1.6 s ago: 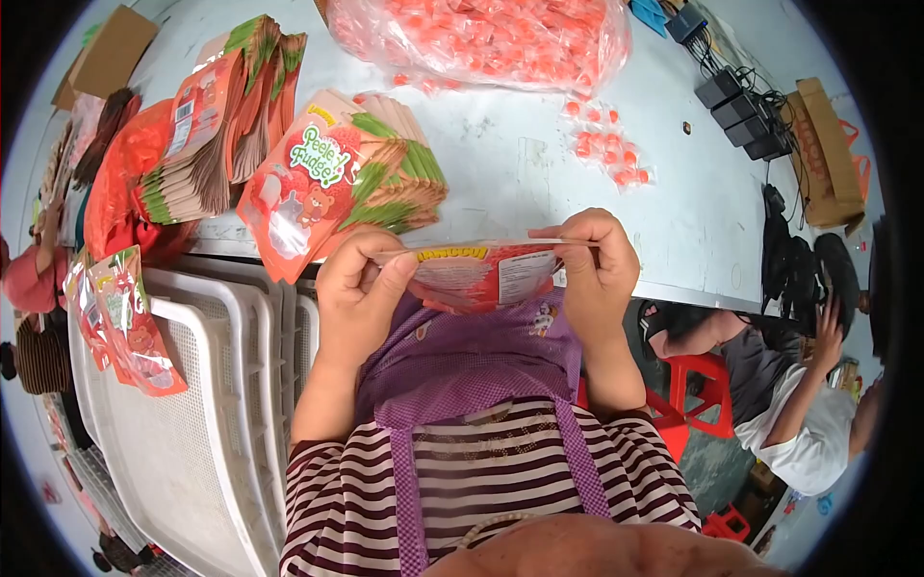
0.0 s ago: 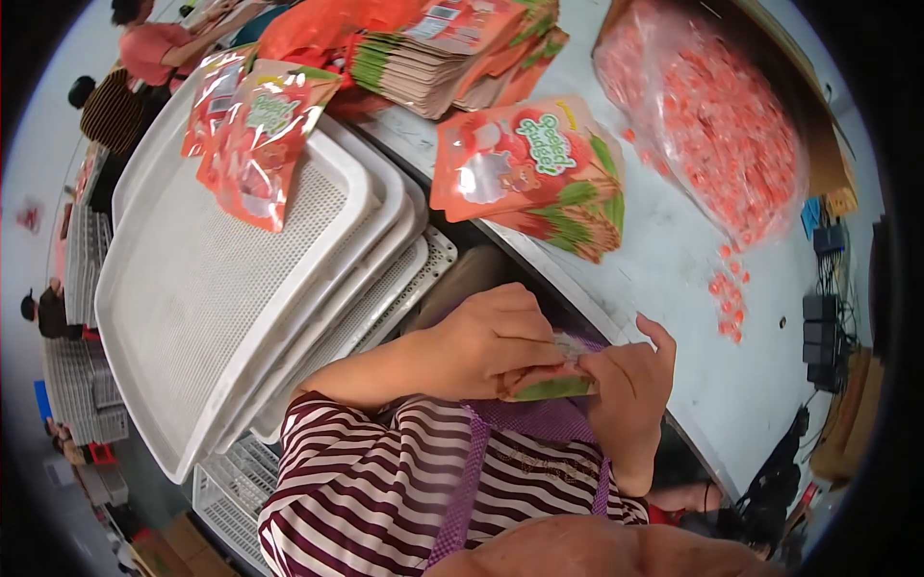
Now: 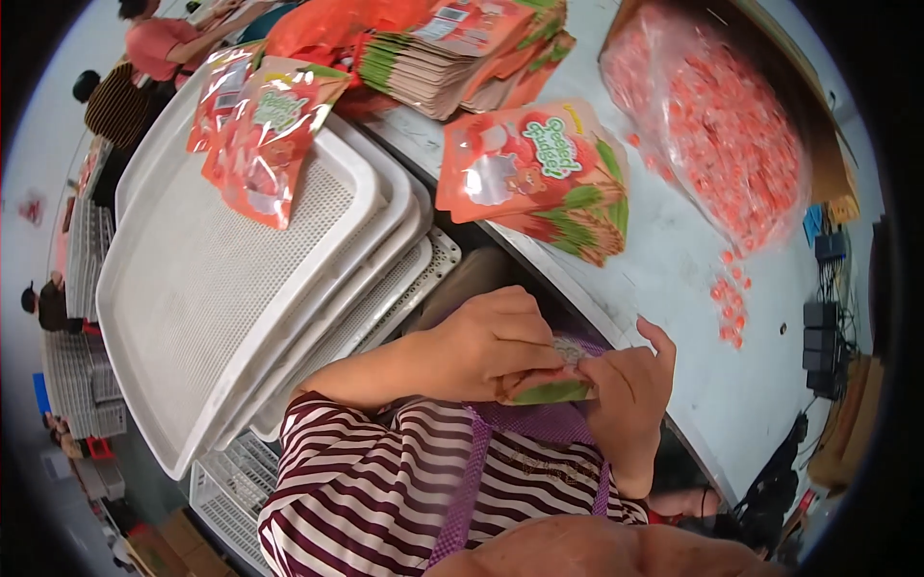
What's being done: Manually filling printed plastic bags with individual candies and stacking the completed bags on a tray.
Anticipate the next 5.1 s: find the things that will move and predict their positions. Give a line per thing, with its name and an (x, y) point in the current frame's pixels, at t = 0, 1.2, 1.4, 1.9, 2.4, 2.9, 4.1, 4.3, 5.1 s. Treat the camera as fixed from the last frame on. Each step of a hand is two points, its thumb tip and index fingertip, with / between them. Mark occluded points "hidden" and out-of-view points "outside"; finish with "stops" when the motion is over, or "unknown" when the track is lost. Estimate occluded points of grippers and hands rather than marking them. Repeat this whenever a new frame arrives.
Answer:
printed red candy pouch: (549, 378) (322, 140) (320, 146) (337, 144) (342, 133) (348, 141) stops
printed red candy pouch: (520, 159) (520, 159) (520, 159) (520, 159) (520, 159) (526, 156) (535, 262) (556, 263) (545, 253)
left hand: (533, 381)/(556, 359) (310, 212)/(275, 150) (304, 224)/(268, 166) (325, 224)/(287, 199) (342, 225)/(281, 235) (334, 217)/(290, 206) (579, 312)/(582, 300) (558, 328)/(595, 307) (578, 279)/(578, 275)
right hand: (593, 369)/(592, 365) (615, 329)/(626, 304) (610, 325)/(619, 307) (591, 335)/(599, 317) (595, 239)/(616, 213) (579, 164)/(609, 160) (593, 321)/(596, 293) (610, 330)/(616, 301) (715, 328)/(744, 330)

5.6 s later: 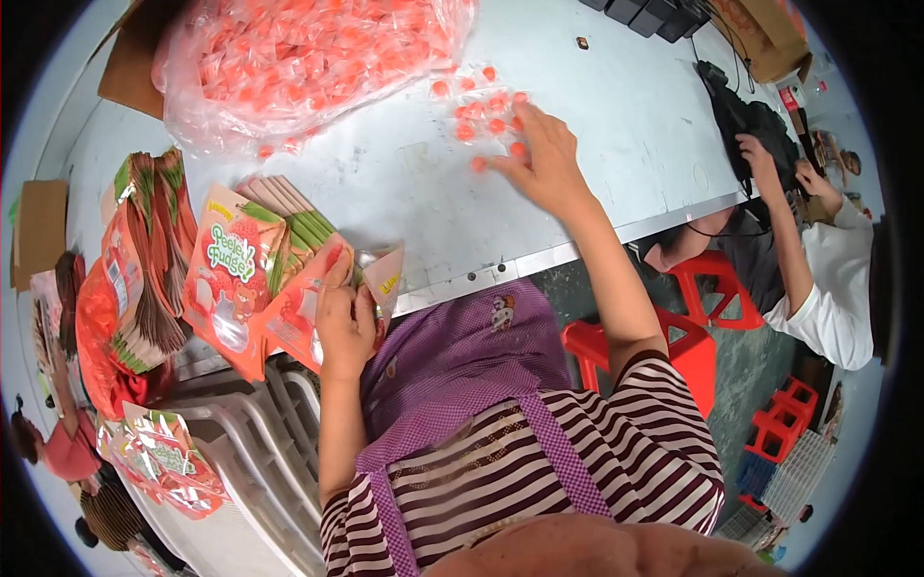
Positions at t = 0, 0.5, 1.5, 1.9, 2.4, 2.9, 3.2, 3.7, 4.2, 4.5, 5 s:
right hand: (502, 159)/(521, 109) (464, 185)/(463, 136) (481, 134)/(492, 100) (463, 114)/(491, 77) (444, 107)/(467, 69) (465, 133)/(465, 115) (387, 57)/(394, 40) (408, 113)/(397, 103) (460, 51)/(455, 48) (518, 85)/(516, 68) (515, 231)/(521, 203)

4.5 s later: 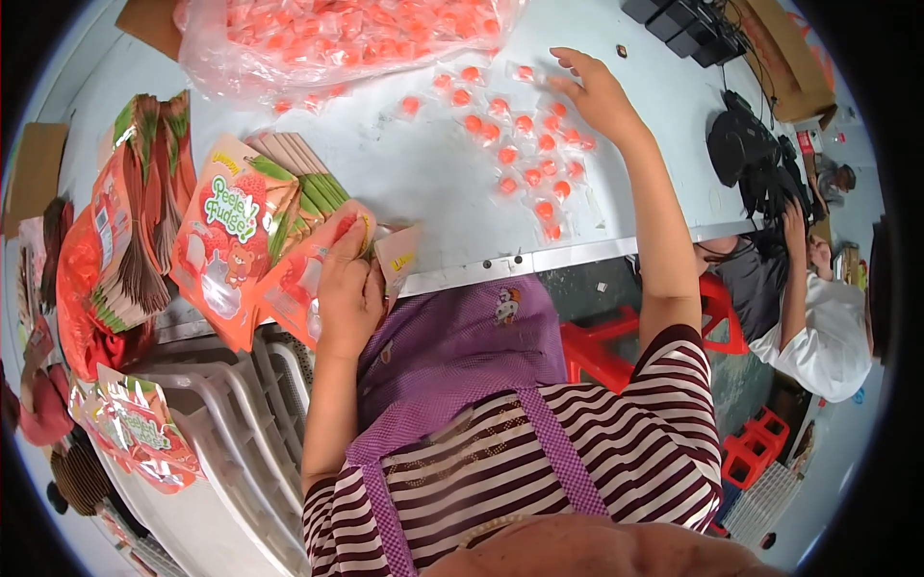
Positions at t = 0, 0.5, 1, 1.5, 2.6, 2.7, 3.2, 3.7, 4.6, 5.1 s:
right hand: (556, 79)/(555, 63) (532, 224)/(544, 197) (546, 232)/(558, 207) (552, 203)/(569, 172) (490, 205)/(499, 171) (503, 211)/(510, 181) (571, 155)/(573, 136) (553, 132)/(553, 110) (567, 126)/(571, 104) (529, 94)/(527, 80)

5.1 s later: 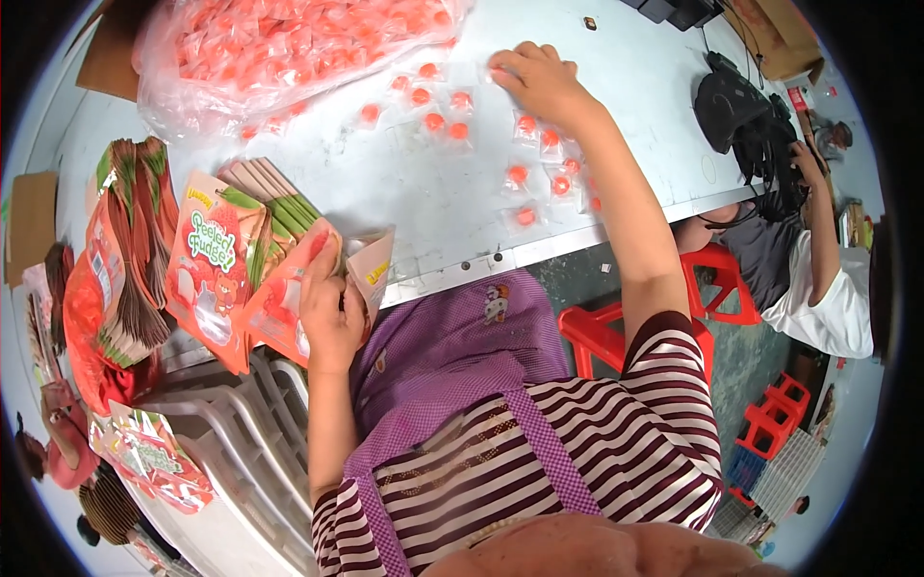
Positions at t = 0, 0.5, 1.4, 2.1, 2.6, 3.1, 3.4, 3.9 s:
printed red candy pouch: (310, 288) (312, 288) (309, 289) (307, 289) (376, 210) (426, 195) (424, 193) (439, 208)
handful of wrapped red candies: hidden hidden hidden (507, 182) (530, 167) (536, 138) (506, 153) hidden
left hand: (347, 280)/(341, 288) (348, 278)/(342, 286) (347, 277)/(340, 285) (343, 279)/(336, 287) (426, 229)/(413, 218) (480, 210)/(479, 194) (472, 202)/(472, 186) (461, 219)/(458, 213)
right hand: (496, 81)/(494, 67) (461, 130)/(457, 90) (445, 166)/(445, 128) (488, 223)/(485, 174) (505, 156)/(512, 161) (563, 97)/(543, 105) (520, 126)/(496, 125) (479, 249)/(473, 207)

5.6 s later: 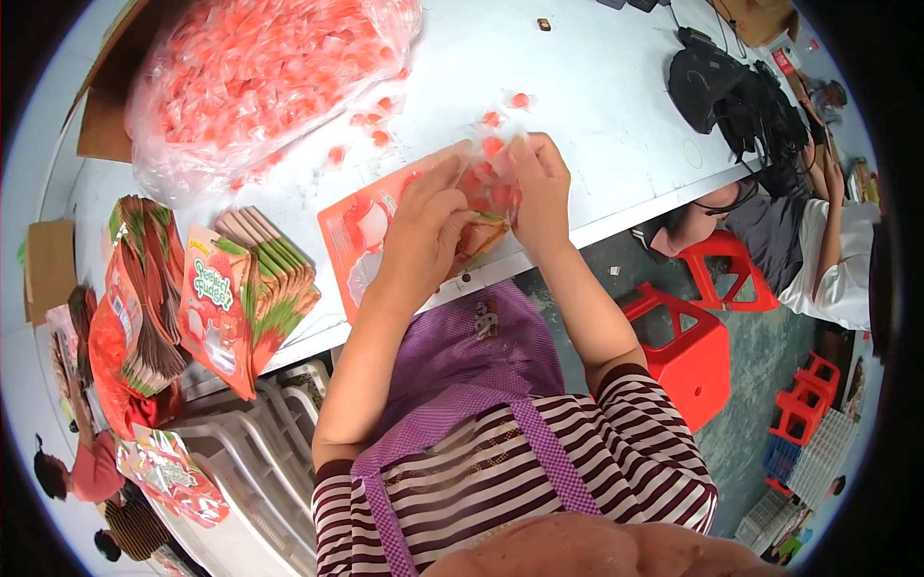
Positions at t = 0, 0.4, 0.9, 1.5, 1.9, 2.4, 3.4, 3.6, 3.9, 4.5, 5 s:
printed red candy pouch: (409, 226) (404, 226) (408, 226) (393, 227) (414, 235) (401, 243) (402, 244) (383, 242) (383, 249) (369, 261) (364, 304)
handful of wrapped red candies: (497, 173) (502, 175) (501, 187) (484, 197) hidden hidden hidden hidden hidden hidden hidden
few wrapped red candies: (505, 110) (505, 110) (505, 110) (505, 110) (505, 110) (505, 110) (505, 110) (498, 120) (501, 161) (397, 225) hidden
left hand: (464, 217)/(463, 207) (469, 215)/(469, 202) (469, 215)/(468, 204) (466, 216)/(462, 208) (472, 235)/(471, 229) (443, 225)/(437, 223) (384, 241)/(377, 237) (364, 251)/(352, 253) (369, 267)/(360, 268) (384, 255)/(378, 252) (373, 341)/(370, 346)
right hand: (511, 144)/(505, 156) (490, 178)/(501, 180) (511, 184)/(514, 191) (490, 186)/(491, 187) (485, 159)/(484, 164) (476, 265)/(467, 207) (493, 208)/(475, 161) (493, 144)/(494, 98) (484, 177)/(494, 157) (392, 247)/(399, 196) (444, 335)/(407, 324)

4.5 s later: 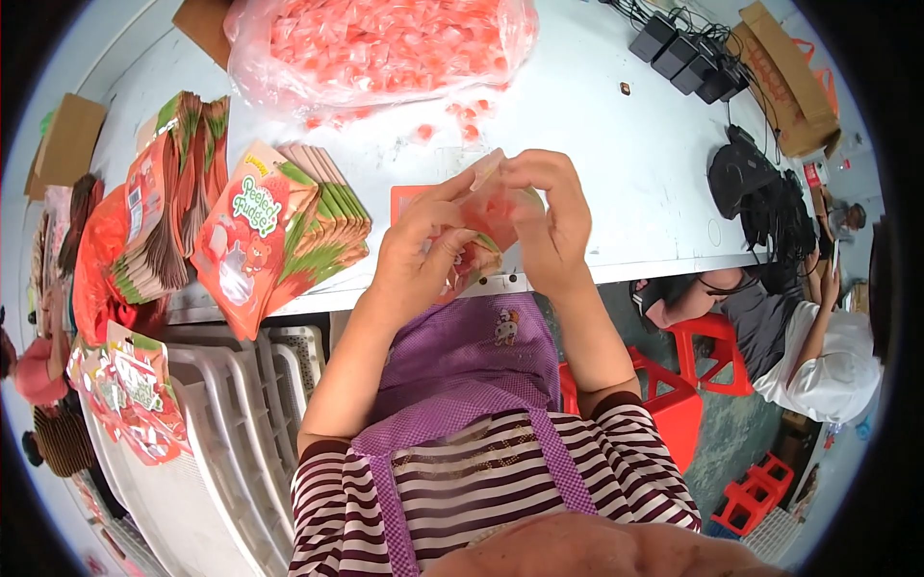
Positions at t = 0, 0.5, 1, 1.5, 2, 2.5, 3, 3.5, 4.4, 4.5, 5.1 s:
printed red candy pouch: (456, 228) (437, 266) (424, 274) (404, 303) (399, 305) (401, 337) (378, 376) (123, 450) (164, 433) stops
left hand: (462, 231)/(460, 225) (440, 300)/(443, 301) (379, 317)/(364, 263) (354, 320)/(347, 303) (367, 320)/(354, 306) (383, 349)/(372, 337) (342, 409)/(327, 368) (178, 503)/(181, 486) (309, 303)/(258, 261) (315, 291)/(276, 250) (321, 298)/(296, 258)
right hand: (500, 217)/(510, 180) (492, 320)/(468, 298) (442, 337)/(459, 287) (464, 269)/(463, 267) (443, 291)/(449, 277) (426, 331)/(427, 317) (421, 355)/(423, 344) (410, 292)/(381, 270) (375, 246)/(363, 221) (363, 226)/(357, 195) (314, 210)/(314, 195)

